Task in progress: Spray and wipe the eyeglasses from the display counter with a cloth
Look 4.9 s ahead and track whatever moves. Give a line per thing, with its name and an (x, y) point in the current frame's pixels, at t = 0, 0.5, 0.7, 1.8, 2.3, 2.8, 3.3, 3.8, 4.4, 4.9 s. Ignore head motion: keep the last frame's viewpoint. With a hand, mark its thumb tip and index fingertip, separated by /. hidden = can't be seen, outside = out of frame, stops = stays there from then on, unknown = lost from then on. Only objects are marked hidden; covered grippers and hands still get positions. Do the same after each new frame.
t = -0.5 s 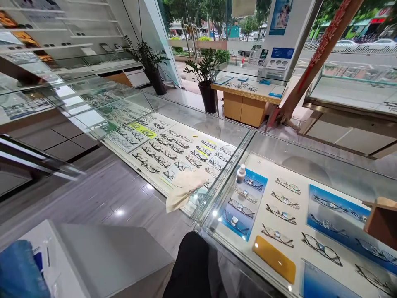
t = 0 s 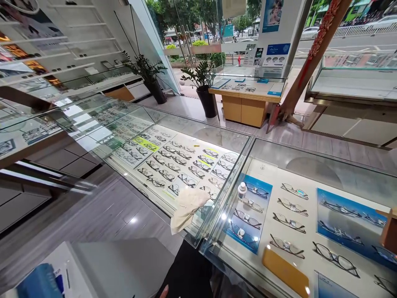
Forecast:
small white spray bottle: (242, 191) (242, 191) (242, 191) (245, 188) (257, 190) (258, 191) (258, 190) (258, 194) (255, 205) (254, 203)
beige cleaning cloth: (188, 206) (188, 206) (188, 206) (197, 175) (173, 171) stops
white counter drawer: (170, 227) (170, 227) (170, 227) (170, 227) (170, 227) (177, 216) (169, 222) (153, 247) stops
hinged glass display door: (161, 207) (161, 207) (161, 207) (161, 207) (161, 207) (161, 207) (161, 207) (126, 260) (138, 246) (138, 246)

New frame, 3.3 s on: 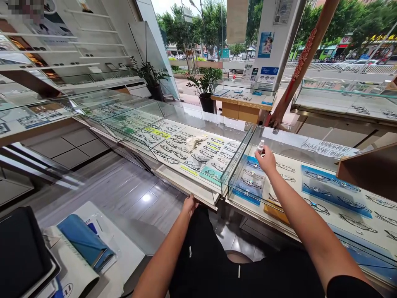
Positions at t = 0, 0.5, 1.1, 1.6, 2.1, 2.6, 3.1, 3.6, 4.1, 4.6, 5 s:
small white spray bottle: (261, 147) (261, 147) (261, 148) (260, 148) (259, 146) (259, 146) (259, 146) (259, 146) (265, 145) (294, 149) (302, 151)
white counter drawer: (186, 185) (179, 192) stops
hinged glass display door: (186, 167) (176, 180) (166, 192) stops
dark thin-framed eyeglasses: hidden hidden hidden hidden hidden (215, 170) (216, 169) (211, 170) (200, 187) (206, 189) (255, 173)
left hand: (195, 190)/(195, 191) (200, 183)/(201, 185) (206, 195)/(206, 189) (212, 175)/(220, 168) (214, 175)/(222, 168) (216, 171)/(218, 170) (217, 169)/(217, 169) (209, 172)/(209, 172) (196, 192)/(195, 190) (200, 195)/(196, 190) (256, 177)/(252, 174)
right hand: (256, 153)/(259, 152) (262, 149)/(269, 145) (258, 152)/(265, 147) (257, 152)/(262, 148) (258, 150)/(263, 147) (258, 149)/(263, 146) (259, 149)/(261, 147) (260, 149)/(265, 145) (261, 146)/(263, 150) (289, 151)/(293, 154) (297, 154)/(299, 157)

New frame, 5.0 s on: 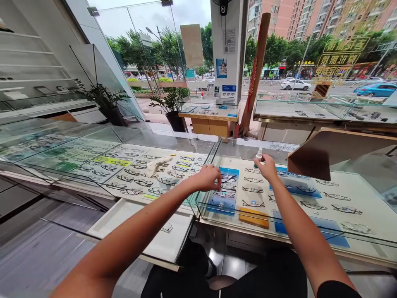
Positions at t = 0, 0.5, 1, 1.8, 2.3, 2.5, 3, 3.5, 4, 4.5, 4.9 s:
dark thin-framed eyeglasses: (223, 185) (230, 181) (228, 181) (226, 176) stops
black thin-rimmed eyeglasses: hidden hidden hidden hidden hidden hidden (196, 176) (193, 175) (175, 196) (159, 217) (190, 178)
left hand: (221, 190)/(217, 188) (228, 182)/(226, 182) (227, 185)/(224, 185) (181, 224)/(173, 233) (191, 183)/(194, 179) (194, 180)/(199, 176) (196, 176)/(199, 176) (195, 178)/(198, 177) (175, 202)/(175, 202) (151, 225)/(152, 224) (184, 184)/(182, 185)

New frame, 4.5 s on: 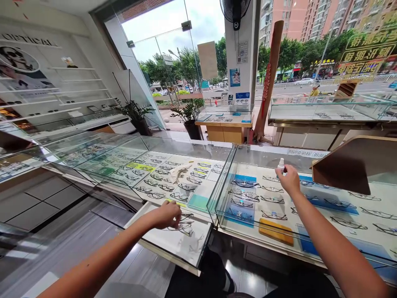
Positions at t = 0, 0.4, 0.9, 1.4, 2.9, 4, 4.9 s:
black thin-rimmed eyeglasses: (182, 222) (211, 185) (248, 165) stops
left hand: (176, 229)/(176, 228) (206, 191)/(204, 192) (249, 171)/(247, 169) (251, 175)/(249, 173) (195, 211)/(195, 213) (217, 171)/(218, 171) (215, 175)/(215, 177)

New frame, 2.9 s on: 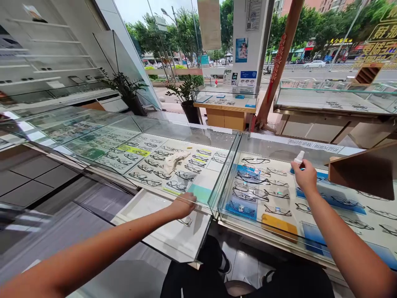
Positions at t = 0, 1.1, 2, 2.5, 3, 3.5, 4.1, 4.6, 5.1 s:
thin metal-framed eyeglasses: (219, 157) (221, 155) (213, 163) (196, 198) (189, 220) (197, 227) (258, 149) (255, 150) (256, 153)
left hand: (195, 205)/(194, 206) (217, 160)/(219, 160) (216, 165)/(216, 167) (199, 197)/(197, 197) (184, 220)/(185, 223) (191, 229)/(185, 230) (257, 147)/(254, 151) (257, 150)/(255, 153) (255, 150)/(254, 150)

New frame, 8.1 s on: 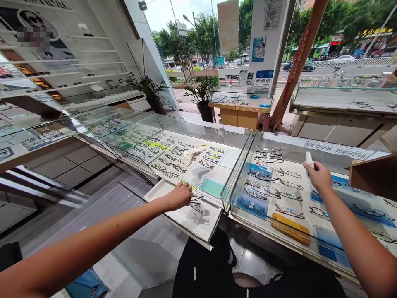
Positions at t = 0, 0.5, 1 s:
dark wire-framed eyeglasses: (195, 203) (211, 187) (221, 173)
left hand: (187, 205)/(188, 204) (204, 191)/(203, 190) (217, 173)/(216, 174)

